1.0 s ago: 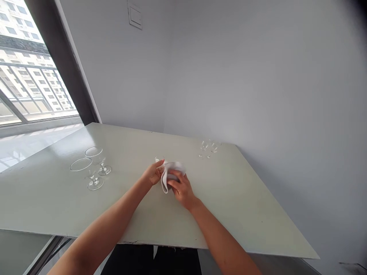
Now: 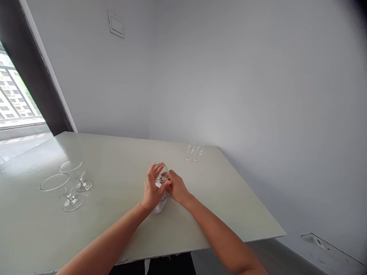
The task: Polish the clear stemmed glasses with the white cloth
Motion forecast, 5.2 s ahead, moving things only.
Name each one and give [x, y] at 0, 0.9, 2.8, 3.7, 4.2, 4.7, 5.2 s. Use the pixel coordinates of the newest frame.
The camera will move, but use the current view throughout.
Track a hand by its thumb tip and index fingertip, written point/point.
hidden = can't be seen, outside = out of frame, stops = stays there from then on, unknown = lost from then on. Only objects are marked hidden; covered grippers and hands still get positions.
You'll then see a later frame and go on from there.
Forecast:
white cloth: [160, 202] [160, 202] [171, 181] [165, 181] [168, 189] [167, 187] [173, 186]
clear stemmed glass: [161, 176] [211, 155] [207, 154] stops
clear stemmed glass: [77, 176] [77, 176] [91, 169] [161, 173] [164, 180] [165, 177] [168, 181]
left hand: [171, 180]/[156, 163] [177, 197]/[180, 183] [105, 166]/[92, 165] [162, 176]/[159, 165] [158, 181]/[164, 171] [161, 179]/[166, 170] [167, 184]/[169, 176]
right hand: [164, 182]/[161, 177] [207, 157]/[207, 156] [173, 184]/[173, 187] [170, 175]/[163, 174] [171, 189]/[162, 180] [168, 180]/[164, 180] [173, 187]/[169, 185]

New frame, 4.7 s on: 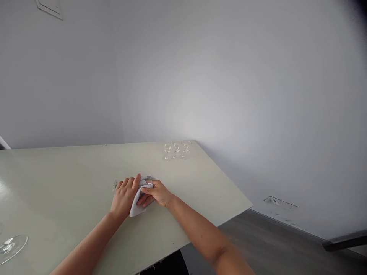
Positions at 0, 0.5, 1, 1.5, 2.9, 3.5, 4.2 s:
white cloth: [141, 196] [147, 194] [146, 188] [147, 189] [151, 178] [147, 186] [130, 196]
clear stemmed glass: [138, 186] [141, 189] [139, 186] [139, 185] [146, 180] [146, 175] [121, 185]
left hand: [136, 188]/[140, 177] [142, 192]/[144, 182] [138, 189]/[138, 186] [140, 189]/[140, 183] [142, 189]/[139, 173] [143, 190]/[142, 173] [124, 177]/[127, 182]
right hand: [141, 189]/[138, 189] [147, 195]/[143, 193] [146, 188]/[141, 186] [148, 187]/[145, 189] [160, 168]/[154, 171] [146, 182]/[142, 184] [134, 208]/[130, 195]

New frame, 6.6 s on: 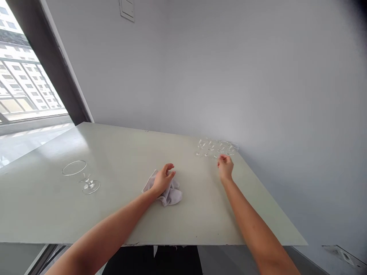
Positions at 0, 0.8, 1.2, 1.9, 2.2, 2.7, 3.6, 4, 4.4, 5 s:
white cloth: [166, 192] [168, 186] [176, 176] [176, 174] [176, 185] [171, 182] [172, 186] [168, 185] [184, 171] [178, 184]
clear stemmed glass: [81, 176] [81, 176] [94, 172] [165, 171] [166, 173] [167, 177] [167, 178] [160, 183] [156, 165] [173, 179]
left hand: [173, 171]/[174, 166] [89, 177]/[63, 178] [107, 170]/[98, 167] [168, 172]/[167, 161] [168, 176]/[172, 165] [169, 183]/[167, 176] [165, 178]/[164, 174] [158, 187]/[151, 189] [157, 172]/[152, 175] [166, 179]/[164, 182]
right hand: [219, 158]/[218, 156] [171, 185]/[169, 187] [182, 174]/[181, 178] [173, 178]/[169, 173] [173, 181]/[168, 174] [171, 191]/[169, 177] [175, 180]/[172, 178] [170, 191]/[162, 183] [185, 177]/[178, 167] [179, 175]/[174, 175]

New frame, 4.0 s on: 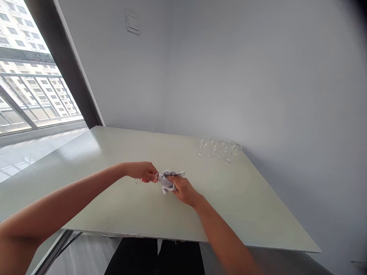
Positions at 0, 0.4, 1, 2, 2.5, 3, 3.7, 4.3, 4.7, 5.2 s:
white cloth: [169, 181] [183, 168] [178, 181] [185, 169] [178, 177] [177, 173] [162, 180] [160, 184] [167, 184] [167, 184]
clear stemmed glass: [161, 179] [158, 163] [174, 175] [185, 161] [173, 162] [170, 162] [157, 164] [146, 152] [169, 161] [232, 159]
left hand: [158, 182]/[152, 184] [158, 169]/[154, 172] [167, 176]/[165, 179] [178, 176]/[181, 158] [177, 162]/[178, 164] [174, 165]/[170, 156] [157, 157]/[163, 160] [147, 147]/[150, 146] [176, 169]/[170, 152] [175, 168]/[175, 166]
right hand: [170, 187]/[163, 179] [184, 174]/[178, 164] [179, 172]/[174, 172] [187, 165]/[179, 164] [175, 175]/[172, 175] [170, 175]/[175, 168] [165, 184]/[166, 169] [164, 190]/[165, 171] [170, 170]/[171, 173] [228, 162]/[228, 162]

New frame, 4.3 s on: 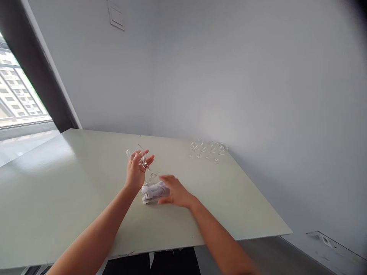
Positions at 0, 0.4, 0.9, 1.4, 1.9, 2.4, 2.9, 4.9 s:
white cloth: [154, 192] [161, 191] [161, 191] [161, 191] [156, 194] [183, 184] [168, 199] [38, 187]
clear stemmed glass: [139, 160] [164, 167] [221, 160] stops
left hand: [139, 154]/[141, 152] [171, 175]/[163, 157] [168, 173]/[168, 171] [166, 172]/[166, 172] [162, 167]/[163, 166] [171, 190]/[175, 179] [154, 171]/[165, 161] [61, 189]/[52, 181]
right hand: [158, 198]/[158, 178] [164, 176]/[165, 179] [217, 163]/[217, 163] [218, 164]/[221, 163] [162, 187]/[166, 187] [193, 174]/[190, 173] [200, 197]/[199, 190] unknown

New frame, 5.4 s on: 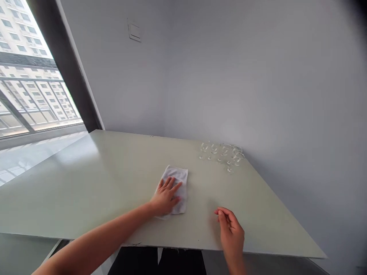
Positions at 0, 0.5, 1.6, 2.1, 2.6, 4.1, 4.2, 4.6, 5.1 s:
white cloth: [173, 190] [185, 188] [200, 206] stops
clear stemmed glass: [202, 150] [202, 150] [202, 150] [203, 151] [184, 155] [118, 148] stops
clear stemmed glass: [212, 152] [212, 152] [212, 152] [212, 152] [212, 152] [213, 153] [212, 153] [171, 159] [132, 161]
left hand: [179, 199]/[181, 183] [172, 180]/[173, 170] [168, 177]/[170, 174] [169, 177]/[172, 175] [166, 171]/[165, 165] [119, 156]/[113, 153] [122, 158]/[117, 156] [156, 168]/[157, 165] [137, 164]/[136, 161]
right hand: [221, 212]/[217, 209] [183, 197]/[187, 181] [197, 200]/[193, 191] [202, 157]/[204, 153] [179, 159]/[179, 157] [209, 158]/[212, 154] [208, 156]/[211, 152] [170, 167]/[171, 163] [160, 181]/[159, 170]

